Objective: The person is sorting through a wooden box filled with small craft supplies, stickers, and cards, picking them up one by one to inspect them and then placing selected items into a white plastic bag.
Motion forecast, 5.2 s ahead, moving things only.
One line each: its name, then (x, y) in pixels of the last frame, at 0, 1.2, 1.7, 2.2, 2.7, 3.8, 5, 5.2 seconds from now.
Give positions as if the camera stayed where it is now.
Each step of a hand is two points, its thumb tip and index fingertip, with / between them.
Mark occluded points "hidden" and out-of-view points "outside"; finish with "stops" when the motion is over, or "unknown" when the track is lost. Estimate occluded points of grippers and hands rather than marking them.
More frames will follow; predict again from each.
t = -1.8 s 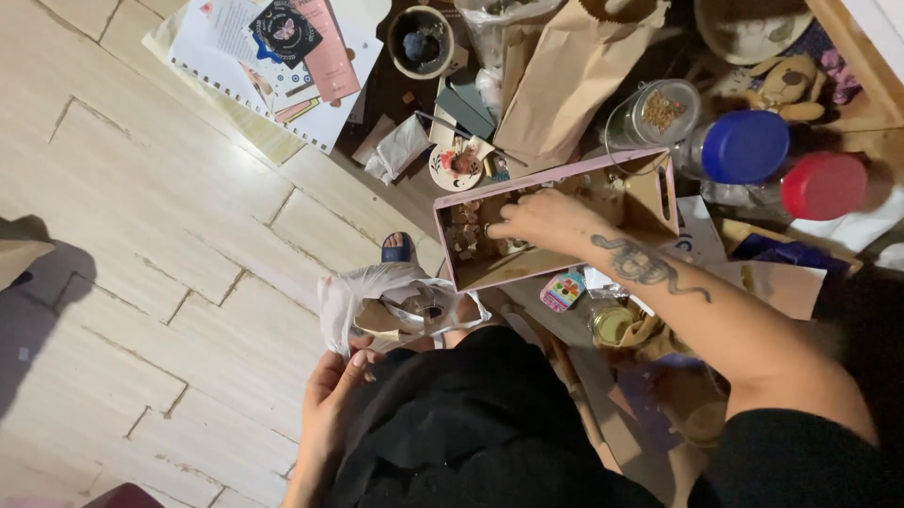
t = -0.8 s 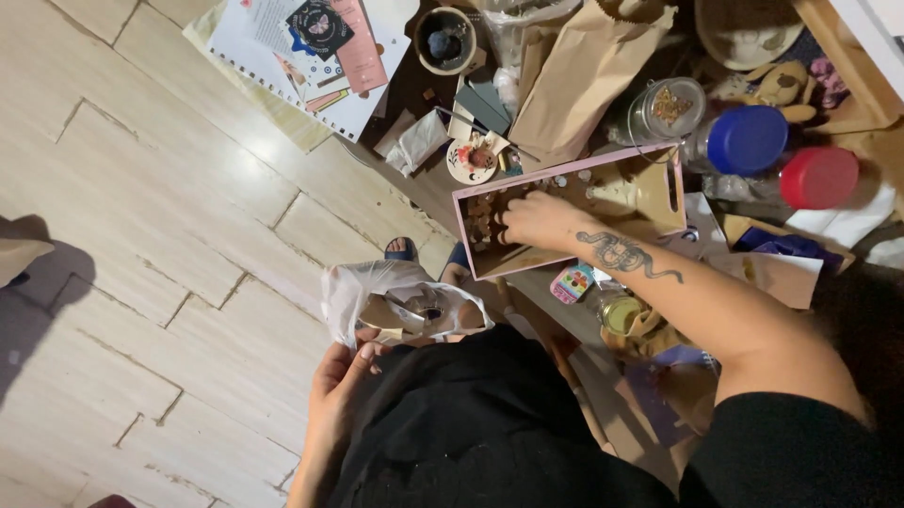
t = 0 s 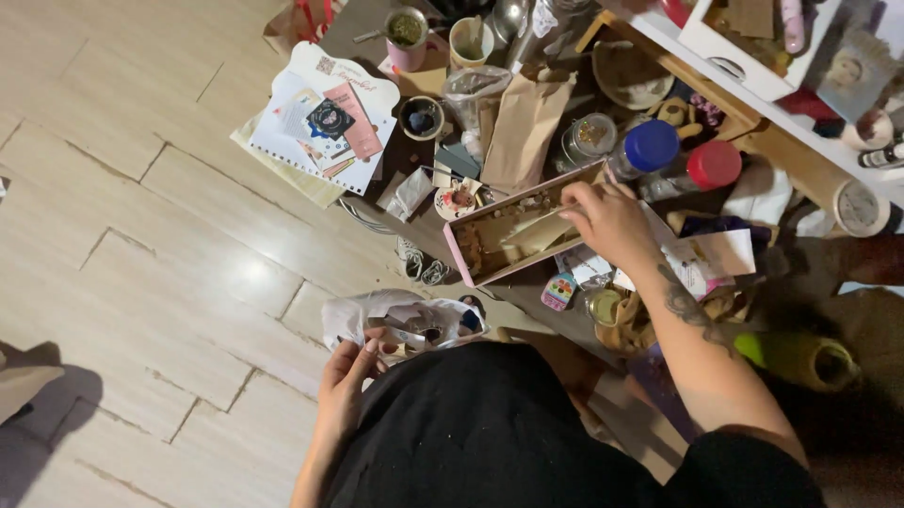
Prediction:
white plastic bag: (400, 322) (372, 321) (397, 357) (370, 302) (433, 317) (447, 321) (348, 346) (359, 343)
cream paper sheet: (541, 226) (567, 210) (506, 243) (493, 234) (456, 233) (515, 208) (427, 260) (427, 259)
cream paper sheet: hidden hidden hidden (520, 250) (513, 248) (539, 205) (481, 248) (481, 245)
left hand: (371, 345)/(383, 333) (339, 382)/(354, 358) (451, 288)/(413, 224) (460, 266)/(451, 265) (438, 264)/(425, 289) (477, 258)/(444, 243) (416, 275)/(426, 291) (417, 269)/(424, 290)
right hand: (570, 214)/(567, 200) (632, 189)/(648, 173) (559, 194)/(566, 188) (552, 228)/(548, 220) (507, 238)/(501, 225) (527, 228)/(534, 230) (498, 261)/(503, 245) (503, 251)/(500, 239)

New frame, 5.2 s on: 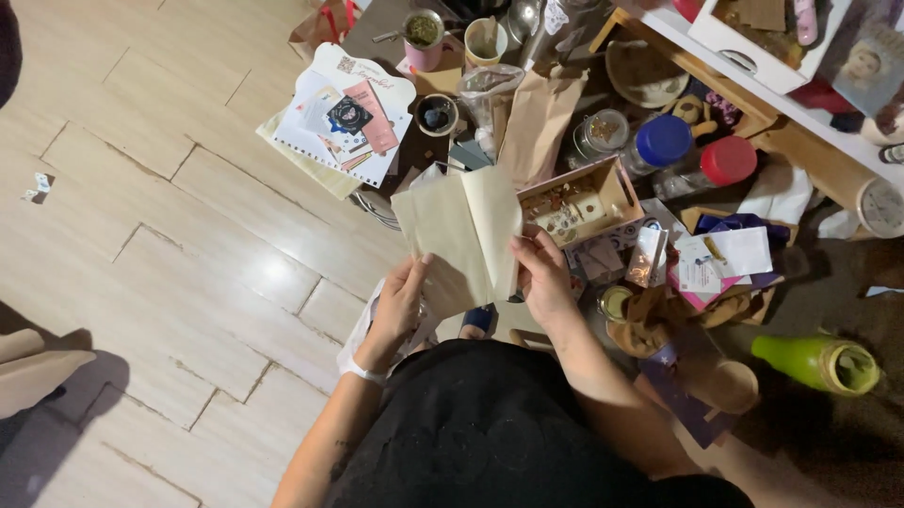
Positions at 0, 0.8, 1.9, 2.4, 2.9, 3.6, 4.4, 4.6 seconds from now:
white plastic bag: (370, 325) (345, 367) (351, 357) (352, 350) (358, 344) (471, 325) (419, 306) (408, 312)
cream paper sheet: (438, 247) (397, 279) (428, 270) (417, 266) (404, 258) (642, 254) (727, 239) (727, 239)
cream paper sheet: (490, 233) (414, 268) (443, 268) (437, 267) (423, 260) (650, 256) (731, 242) (731, 242)
narrow cream paper sheet: (569, 216) (549, 226) (584, 215) (463, 233) (448, 256) (660, 252) (730, 231) (730, 231)
left hand: (428, 255)/(434, 276) (383, 292)/(394, 316) (412, 284)/(422, 303) (418, 276)/(433, 283) (445, 278)/(434, 278) (492, 294)/(495, 279) (420, 313)/(424, 314) (403, 330)/(405, 331)
right hand: (510, 237)/(509, 227) (585, 198)/(586, 205) (621, 196)/(621, 187) (476, 307)/(471, 302) (467, 314)/(492, 245) (646, 250)/(666, 248) (518, 230)/(496, 226) (516, 226)/(504, 228)

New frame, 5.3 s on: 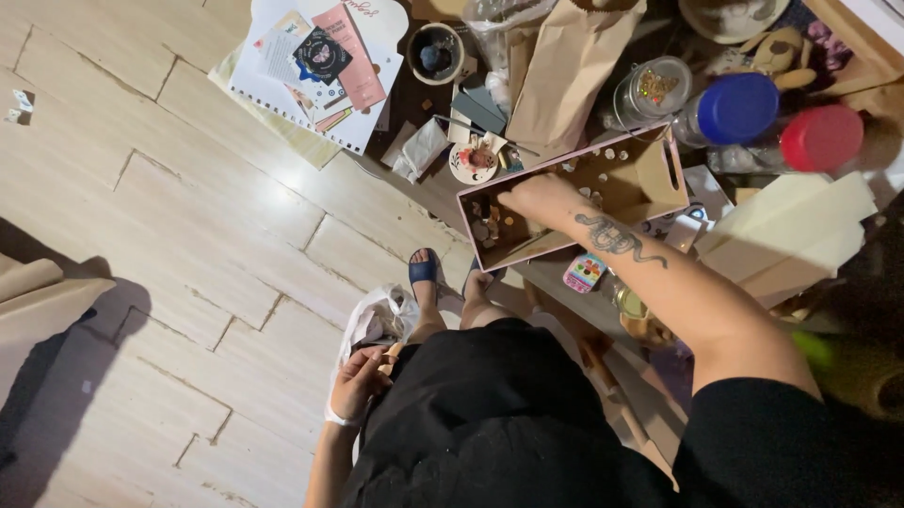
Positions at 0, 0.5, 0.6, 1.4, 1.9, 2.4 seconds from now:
white plastic bag: (377, 325) (378, 326) (380, 325) (381, 315) (421, 277) (423, 267)
small dark shiny craft piece: hidden hidden hidden (565, 220) (626, 258) (704, 308)
left hand: (378, 354)/(386, 353) (381, 354)/(389, 352) (383, 354)/(392, 351) (385, 339)/(395, 337) (403, 269)/(410, 265) (389, 189)/(411, 204)
right hand: (535, 205)/(518, 205) (524, 206)/(511, 206) (511, 209)/(513, 214) (573, 229)/(573, 210) (638, 266)/(640, 270) (703, 326)/(726, 334)

